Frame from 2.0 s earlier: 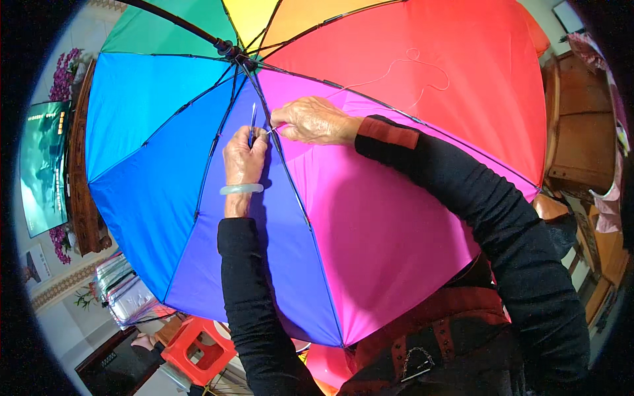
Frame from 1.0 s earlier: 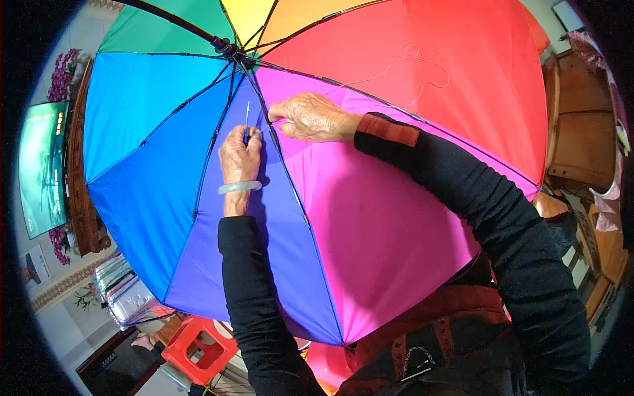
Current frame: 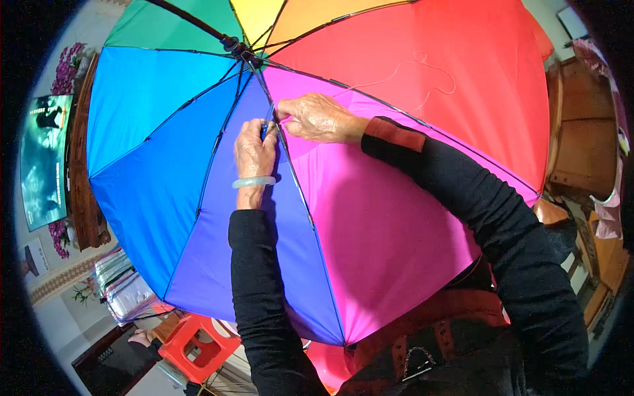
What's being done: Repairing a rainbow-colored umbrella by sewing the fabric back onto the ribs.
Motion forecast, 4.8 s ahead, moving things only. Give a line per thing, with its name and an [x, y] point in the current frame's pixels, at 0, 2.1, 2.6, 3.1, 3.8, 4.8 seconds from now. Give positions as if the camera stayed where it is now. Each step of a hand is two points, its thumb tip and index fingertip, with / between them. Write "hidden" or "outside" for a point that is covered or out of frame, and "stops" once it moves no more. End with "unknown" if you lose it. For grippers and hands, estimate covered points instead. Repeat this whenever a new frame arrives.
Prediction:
rainbow umbrella: [289, 124] [295, 110] [287, 112] [288, 113] [292, 118] [289, 111]
blue-handled thread snips: [266, 125] [282, 125] [235, 116] [239, 122] [252, 122] [234, 129]
needle with pink thread: [400, 64] hidden [390, 66] [376, 65] [433, 57] [371, 75]
left hand: [272, 128]/[266, 128] [279, 132]/[272, 129] [255, 119]/[259, 125] [255, 117]/[257, 123] [271, 132]/[264, 142] [251, 122]/[257, 127]

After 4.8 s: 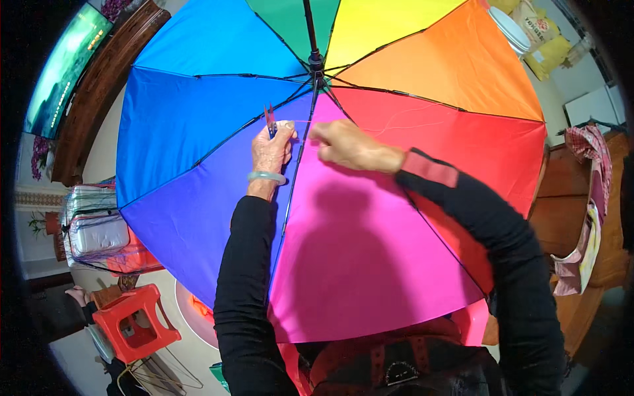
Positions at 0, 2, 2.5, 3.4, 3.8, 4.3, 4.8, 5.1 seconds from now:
rainbow umbrella: [322, 127] [321, 142] [322, 143] [317, 125] [318, 121] [324, 131] stops
blue-handled thread snips: [270, 123] [291, 147] [300, 149] [298, 133] [295, 125] [279, 126] [282, 128] [280, 134]
needle with pink thread: [396, 121] hidden hidden [549, 193] [505, 169] [450, 146] [441, 162] [438, 160]
left hand: [288, 123]/[289, 130] [282, 156]/[279, 147] [284, 156]/[285, 149] [305, 137]/[295, 137] [303, 131]/[297, 137] [293, 132]/[293, 140] [290, 136]/[291, 131] [285, 137]/[283, 133]

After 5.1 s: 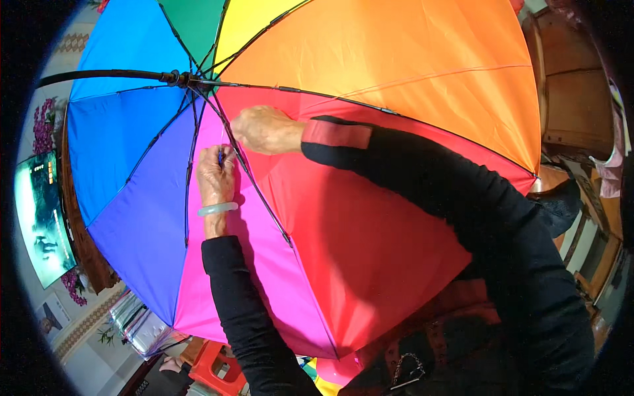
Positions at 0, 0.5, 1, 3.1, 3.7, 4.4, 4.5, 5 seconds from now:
blue-handled thread snips: [220, 155] [213, 159] [220, 162] [225, 136] [215, 150] [227, 144] [218, 151] [223, 148]
needle with pink thread: [411, 79] [408, 82] [407, 83] hidden [359, 72] [356, 77] stops
left hand: [227, 155]/[223, 152] [224, 159]/[221, 159] [229, 160]/[225, 157] [233, 140]/[230, 149] [227, 148]/[229, 147] [228, 150]/[225, 146] [222, 156]/[219, 151] [237, 154]/[229, 152]

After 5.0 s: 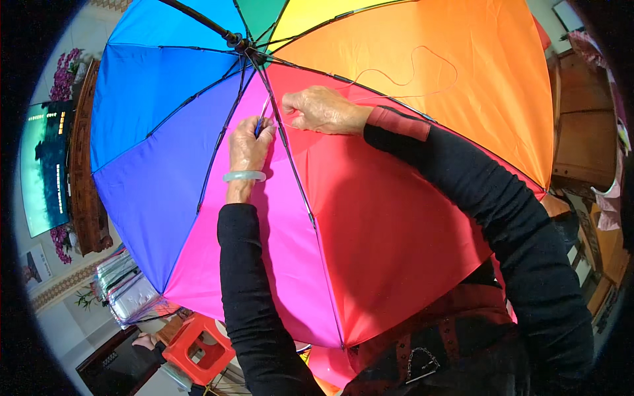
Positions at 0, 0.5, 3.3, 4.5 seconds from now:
blue-handled thread snips: [261, 122] [252, 124] [259, 108] [251, 119]
needle with pink thread: [401, 83] [402, 84] [417, 78] [322, 89]
left hand: [273, 130]/[265, 127] [262, 131]/[260, 131] [276, 109]/[274, 112] [268, 115]/[272, 122]

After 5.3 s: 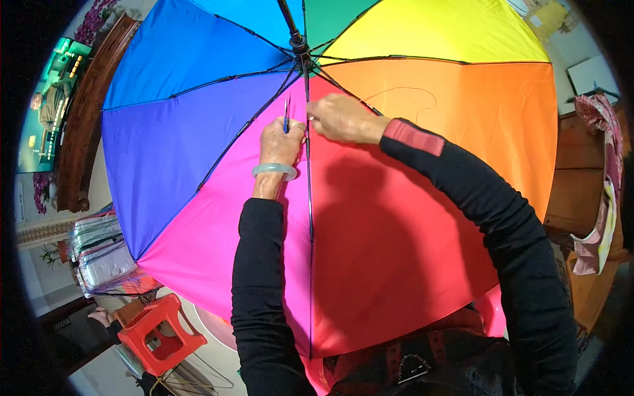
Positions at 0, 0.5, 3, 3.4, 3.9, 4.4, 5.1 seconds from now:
rainbow umbrella: [317, 119] [315, 121] [319, 123] [318, 121] [315, 123] [317, 122] [329, 124]
blue-handled thread snips: [286, 119] [296, 115] [292, 118] [284, 132] [299, 139] stops
needle with pink thread: [401, 89] [347, 99] hidden [426, 92] [412, 95] stops
left hand: [301, 125]/[300, 132] [301, 126]/[296, 129] [297, 127]/[290, 128] [287, 143]/[280, 141] [282, 148]/[280, 143] [291, 138]/[286, 144] [294, 139]/[288, 149]
right hand: [321, 114]/[325, 113] [387, 69]/[391, 67] unknown

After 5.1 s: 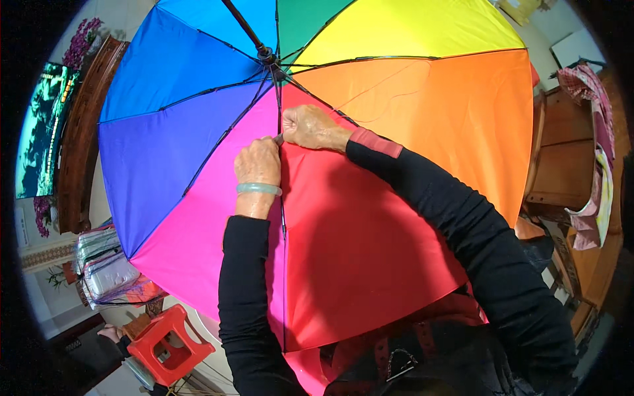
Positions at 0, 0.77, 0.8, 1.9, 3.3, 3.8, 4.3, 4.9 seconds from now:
blue-handled thread snips: [277, 141] [269, 150] [269, 150] [247, 147] outside [298, 385] hidden hidden
needle with pink thread: [381, 84] [383, 83] [381, 83] [324, 134] [528, 383] [477, 349] [402, 316] [343, 302]
left hand: [271, 142]/[267, 151] [256, 157]/[255, 161] [257, 156]/[256, 160] [248, 153]/[242, 156] outside/[488, 374] [312, 384]/[319, 371] [245, 315]/[241, 307] [237, 353]/[233, 340]
right hand: [284, 135]/[293, 130] [293, 129]/[296, 127] [293, 129]/[297, 127] [318, 103]/[323, 109] unknown

